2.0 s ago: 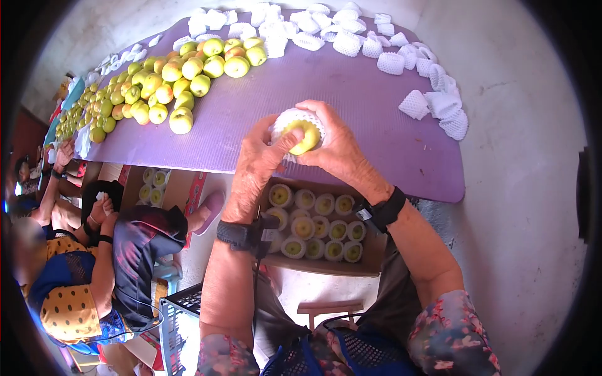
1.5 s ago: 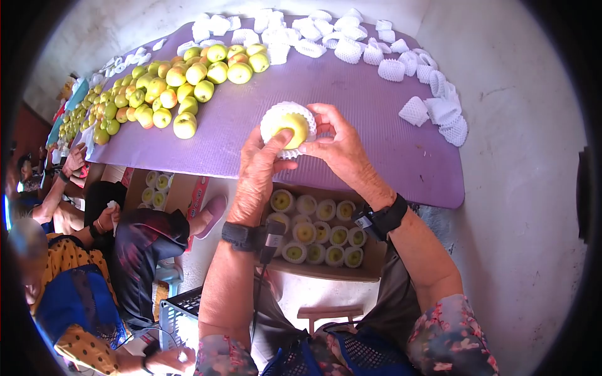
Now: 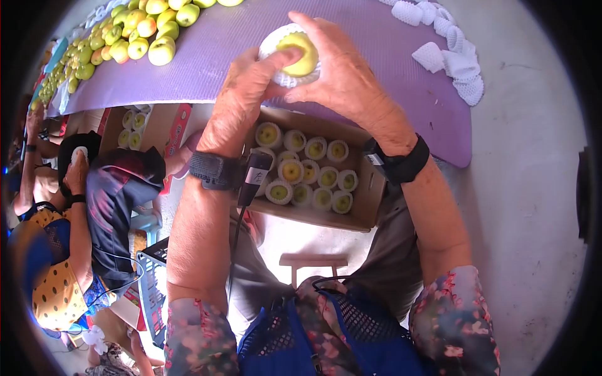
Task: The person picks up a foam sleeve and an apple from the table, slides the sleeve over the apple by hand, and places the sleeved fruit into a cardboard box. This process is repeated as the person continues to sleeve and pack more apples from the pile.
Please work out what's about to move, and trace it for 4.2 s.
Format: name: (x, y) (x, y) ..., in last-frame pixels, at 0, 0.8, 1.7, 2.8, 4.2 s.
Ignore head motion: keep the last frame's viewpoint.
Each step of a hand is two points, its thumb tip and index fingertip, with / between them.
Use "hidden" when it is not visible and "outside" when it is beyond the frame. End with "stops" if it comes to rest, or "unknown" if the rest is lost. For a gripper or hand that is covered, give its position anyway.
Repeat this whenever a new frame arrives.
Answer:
yellow-green apple in white foam sleeve: (293, 55) (278, 64) (308, 171) (299, 145) (288, 148)
left hand: (291, 52)/(290, 50) (288, 61)/(275, 65) (245, 171)/(237, 168) (302, 184)/(303, 174) (296, 180)/(300, 170)
right hand: (290, 82)/(298, 19) (272, 89)/(279, 36) (317, 190)/(300, 153) (306, 151)/(299, 132) (296, 158)/(285, 137)

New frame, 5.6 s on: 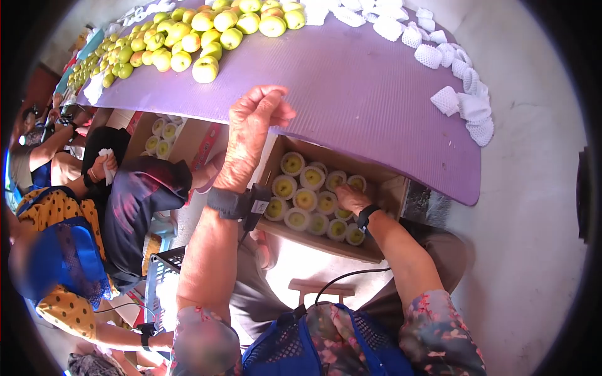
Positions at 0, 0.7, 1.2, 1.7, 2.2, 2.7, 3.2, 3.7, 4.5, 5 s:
yellow-green apple: (205, 70) (205, 70) (205, 70) (208, 51) (230, 65) (307, 102) (339, 111) (340, 105) (355, 107) (341, 99)
white foam net sleeve: (446, 101) (446, 101) (446, 101) (446, 101) (446, 101) (446, 101) (450, 100) (398, 100) (359, 86) (365, 90)
left hand: (275, 92)/(286, 92) (225, 83)/(240, 81) (182, 105)/(197, 96) (179, 102)/(194, 93) (192, 95)/(198, 93) (290, 79)/(310, 82) (343, 90)/(342, 88) (331, 82)/(343, 88) (363, 114)/(355, 87) (347, 100)/(341, 83)
right hand: (341, 199)/(340, 196) (292, 195)/(288, 181) (224, 82)/(201, 61) (193, 83)/(188, 79) (225, 73)/(233, 46) (355, 93)/(363, 68) (432, 106)/(443, 103) (411, 98)/(417, 85) (364, 93)/(374, 84) (374, 89)/(388, 85)

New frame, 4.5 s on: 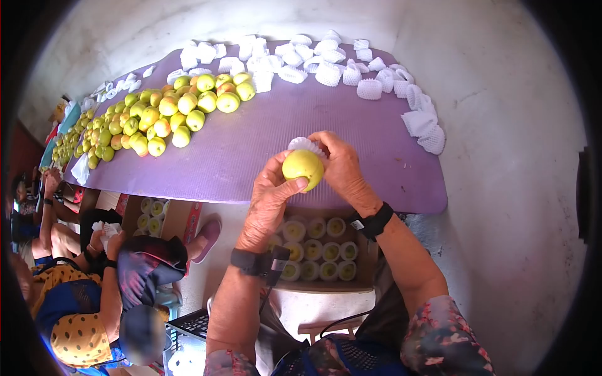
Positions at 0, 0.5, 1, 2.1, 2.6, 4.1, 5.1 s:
yellow-green apple: (303, 169) (291, 164) (303, 176) (292, 175) (285, 174) (292, 172) (297, 168)
white foam net sleeve: (306, 147) (312, 148) (298, 154) (295, 160) (289, 162) (290, 174) (297, 169)
left hand: (305, 178)/(297, 153) (291, 168)/(286, 153) (302, 186)/(298, 161) (302, 186)/(279, 165) (293, 176)/(277, 165) (270, 174)/(270, 163) (282, 176)/(276, 167)
right hand: (308, 154)/(315, 144) (316, 147)/(327, 141) (304, 162)/(303, 153) (310, 167)/(307, 157) (301, 174)/(303, 159) (295, 170)/(290, 149) (296, 170)/(302, 139)

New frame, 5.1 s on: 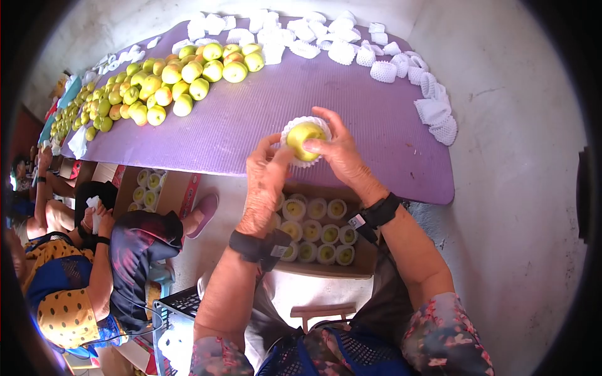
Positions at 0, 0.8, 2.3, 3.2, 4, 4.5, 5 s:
yellow-green apple: (306, 141) (309, 145) (289, 146) (290, 148) (298, 145) (292, 152) (292, 147)
white foam net sleeve: (306, 142) (307, 146) (290, 149) (292, 150) (302, 145) (296, 151) (294, 146)
left hand: (290, 148)/(283, 139) (294, 139)/(293, 141) (292, 146)/(285, 133) (292, 143)/(288, 132) (279, 132)/(285, 130) (272, 137)/(267, 135) (297, 149)/(292, 142)
right hand: (305, 143)/(313, 112) (301, 147)/(308, 125) (313, 148)/(305, 111) (314, 145)/(308, 132) (298, 171)/(303, 110) (293, 177)/(293, 124) (291, 170)/(296, 122)

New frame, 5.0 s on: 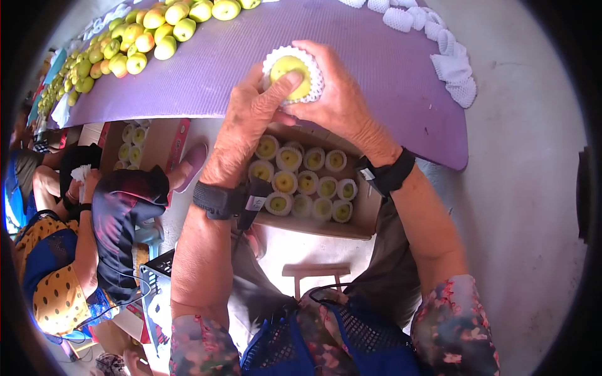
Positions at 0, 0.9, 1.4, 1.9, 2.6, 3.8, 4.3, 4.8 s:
yellow-green apple: (291, 77) (294, 93) (289, 91) (296, 99) (323, 117) (340, 136) (350, 152) (312, 184)
white foam net sleeve: (293, 76) (295, 94) (290, 92) (297, 100) (325, 123) (339, 143) (351, 157) (311, 191)
left hand: (298, 77)/(290, 74) (305, 95)/(284, 75) (299, 97)/(289, 81) (311, 105)/(303, 86) (349, 129)/(343, 93) (343, 149)/(327, 114) (354, 163)/(356, 136) (299, 204)/(323, 152)
right hand: (288, 105)/(298, 46) (306, 111)/(300, 74) (299, 113)/(294, 70) (304, 136)/(301, 75) (323, 158)/(325, 80) (333, 185)/(342, 102) (338, 184)/(356, 118) (297, 227)/(316, 150)

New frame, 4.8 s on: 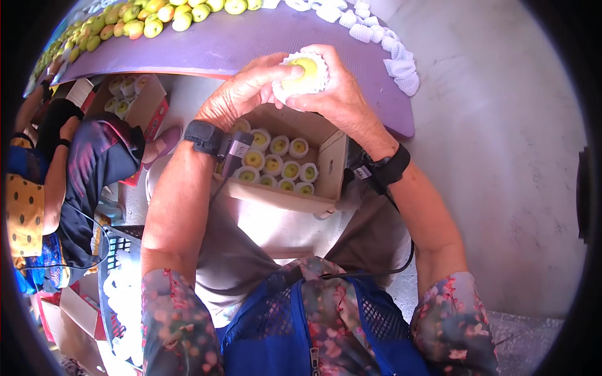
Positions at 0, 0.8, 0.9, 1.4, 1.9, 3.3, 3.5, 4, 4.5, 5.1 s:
yellow-green apple: (303, 72) (277, 80) (279, 90) (301, 110) (297, 138) (292, 136) (291, 136) (286, 126) (284, 128) (289, 133)
white foam net sleeve: (301, 78) (277, 89) (279, 97) (302, 116) (299, 142) (293, 138) (292, 137) (287, 130) (284, 131) (289, 135)
left hand: (299, 67)/(307, 66) (267, 78)/(280, 77) (274, 85)/(284, 84) (282, 89)/(274, 102) (262, 131)/(260, 127) (267, 150)/(270, 144) (272, 140)/(274, 134) (283, 121)/(279, 126) (288, 125)/(282, 121) (270, 129)/(269, 123)
right hand: (291, 100)/(306, 56) (270, 119)/(288, 53) (274, 126)/(290, 62) (294, 133)/(307, 93) (295, 148)/(305, 130) (288, 134)/(303, 130) (290, 133)/(295, 130) (287, 133)/(286, 122) (282, 130)/(285, 125) (292, 130)/(291, 128)

